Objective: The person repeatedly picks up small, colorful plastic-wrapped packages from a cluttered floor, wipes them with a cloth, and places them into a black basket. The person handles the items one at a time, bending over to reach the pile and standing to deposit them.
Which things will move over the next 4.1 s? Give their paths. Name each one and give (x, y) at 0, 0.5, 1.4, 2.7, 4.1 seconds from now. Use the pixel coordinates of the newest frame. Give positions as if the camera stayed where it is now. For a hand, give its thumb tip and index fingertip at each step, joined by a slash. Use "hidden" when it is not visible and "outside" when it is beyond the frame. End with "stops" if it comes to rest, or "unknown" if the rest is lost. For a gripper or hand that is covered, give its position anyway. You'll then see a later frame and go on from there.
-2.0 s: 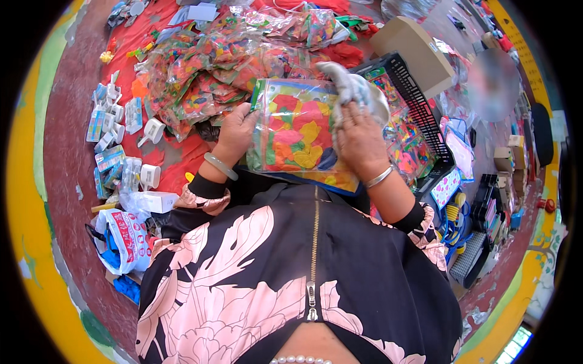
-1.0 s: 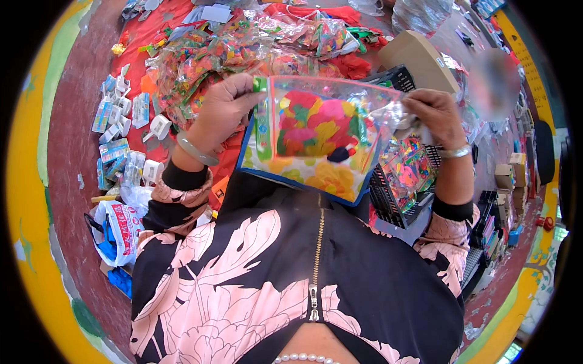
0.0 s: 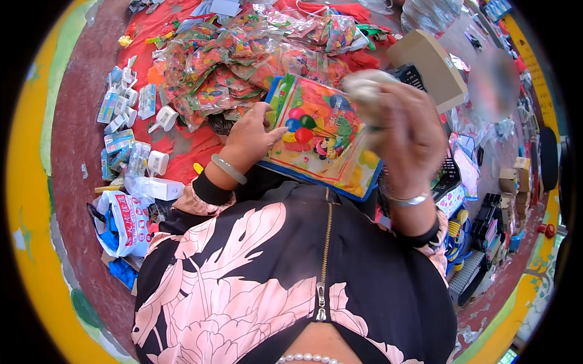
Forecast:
clear packet of colorful balloons with green header: (317, 129) (319, 132) (325, 133) (434, 114) (388, 109)
whitish striped wiping cloth: (366, 96) (315, 97) (381, 130) (468, 147) (409, 148)
left hand: (280, 127)/(268, 112) (274, 122)/(271, 121) (288, 117)/(295, 110) (400, 82)/(406, 78) (281, 85)/(287, 84)
right hand: (382, 104)/(381, 89) (318, 149)/(311, 124) (376, 145)/(383, 146) (464, 116)/(463, 117) (413, 130)/(408, 130)

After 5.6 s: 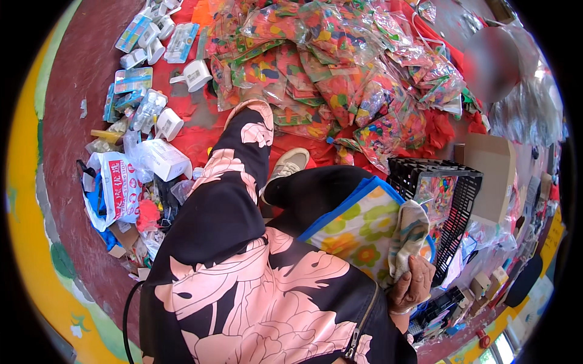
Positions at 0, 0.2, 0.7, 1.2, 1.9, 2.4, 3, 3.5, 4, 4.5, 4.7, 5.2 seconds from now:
clear packet of colorful balloons with green header: (251, 91) (251, 91) (238, 100) (270, 257) (388, 328) (388, 325) (382, 304) (395, 322) (378, 336) (382, 341) (373, 332) (329, 360)
whitish striped wiping cloth: (408, 237) (408, 237) (399, 241) (396, 292) (405, 337) (408, 341) (372, 306) (383, 332) (371, 348) (388, 338) (379, 332) (359, 353)
left hand: (262, 85)/(261, 87) (262, 82)/(259, 83) (219, 104)/(220, 95) (168, 253)/(182, 215) (347, 320)/(392, 287) (408, 278)/(420, 266) (408, 291)/(435, 279) (373, 269)/(407, 253) (372, 299)/(385, 290) (357, 321)/(360, 308) (348, 321)/(365, 316) (370, 342)/(371, 343)
right hand: (407, 273)/(412, 258) (406, 272)/(412, 257) (394, 266)/(404, 258) (429, 291)/(423, 280) (431, 312)/(426, 301) (429, 331)/(422, 303) (400, 301)/(407, 264) (412, 320)/(418, 315) (390, 336)/(399, 341) (411, 330)/(427, 318) (390, 325)/(405, 305) (363, 348)/(371, 325)

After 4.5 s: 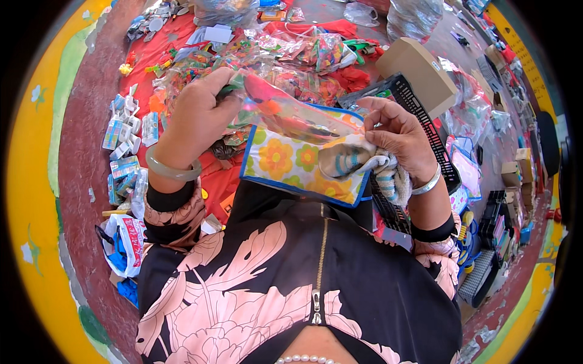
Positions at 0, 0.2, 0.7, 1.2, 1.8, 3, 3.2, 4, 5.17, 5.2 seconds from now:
clear packet of colorful balloons with green header: (290, 111) (288, 121) (266, 154) (270, 123) (327, 117) (319, 141) (319, 142) (312, 149) (313, 141) (312, 141)
whitish striped wiping cloth: (366, 167) (362, 178) (349, 196) (334, 188) (401, 177) (285, 124) (289, 122) (405, 166) (395, 198) (398, 192)
left hand: (238, 94)/(235, 89) (234, 98)/(243, 92) (251, 93)/(254, 95) (257, 58)/(261, 65) (264, 99)/(269, 92) (268, 104)/(268, 108) (268, 105)/(267, 110) (269, 108)/(266, 109) (254, 156)/(261, 154) (254, 156)/(261, 154)
right hand: (369, 137)/(359, 111) (355, 156)/(341, 128) (337, 179)/(302, 135) (301, 161)/(289, 153) (405, 127)/(402, 122) (276, 147)/(275, 124) (287, 149)/(284, 127) (407, 133)/(402, 129) (388, 174)/(395, 175) (391, 165)/(397, 165)

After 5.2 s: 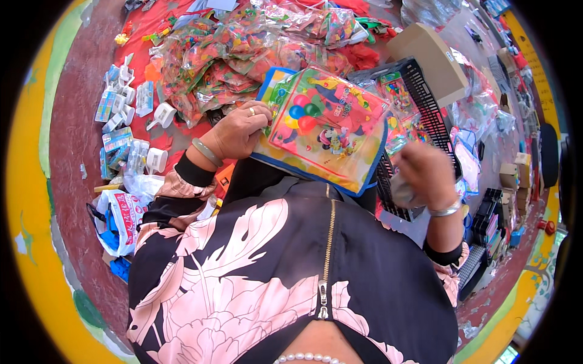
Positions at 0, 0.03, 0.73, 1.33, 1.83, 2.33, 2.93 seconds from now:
clear packet of colorful balloons with green header: (323, 116) (322, 116) (327, 118) (330, 120) (334, 119) (337, 105) (447, 123)
whitish striped wiping cloth: (405, 187) (410, 181) (328, 104) (387, 139) (442, 167) (411, 134) (460, 158)
left hand: (257, 128)/(265, 127) (257, 128)/(265, 127) (262, 131)/(264, 129) (260, 131)/(266, 126) (260, 133)/(272, 124) (257, 106)/(263, 101) (287, 108)/(291, 103)
right hand: (400, 161)/(407, 162) (406, 152)/(412, 153) (334, 131)/(331, 109) (397, 146)/(394, 134) (396, 158)/(385, 131) (406, 112)/(405, 103) (470, 128)/(470, 129)

